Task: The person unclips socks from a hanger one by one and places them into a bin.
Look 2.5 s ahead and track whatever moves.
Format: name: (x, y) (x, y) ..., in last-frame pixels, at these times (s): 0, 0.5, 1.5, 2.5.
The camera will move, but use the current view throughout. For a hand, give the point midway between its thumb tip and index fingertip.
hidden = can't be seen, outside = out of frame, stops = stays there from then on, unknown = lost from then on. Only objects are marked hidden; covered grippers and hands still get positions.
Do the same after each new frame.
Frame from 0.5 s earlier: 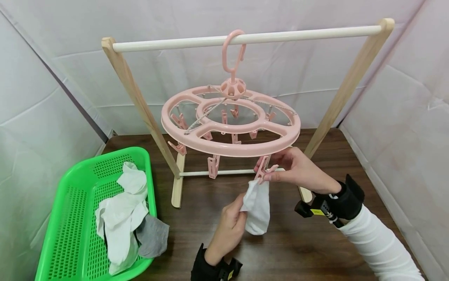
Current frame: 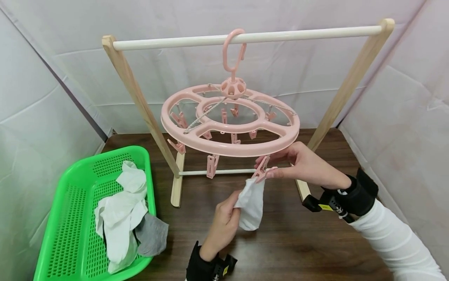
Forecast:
white sock: (250, 205) (245, 203) (186, 206) (110, 220)
left hand: (246, 196) (242, 195) (182, 196) (104, 202)
right hand: (263, 168) (264, 169) (267, 162) (268, 159)

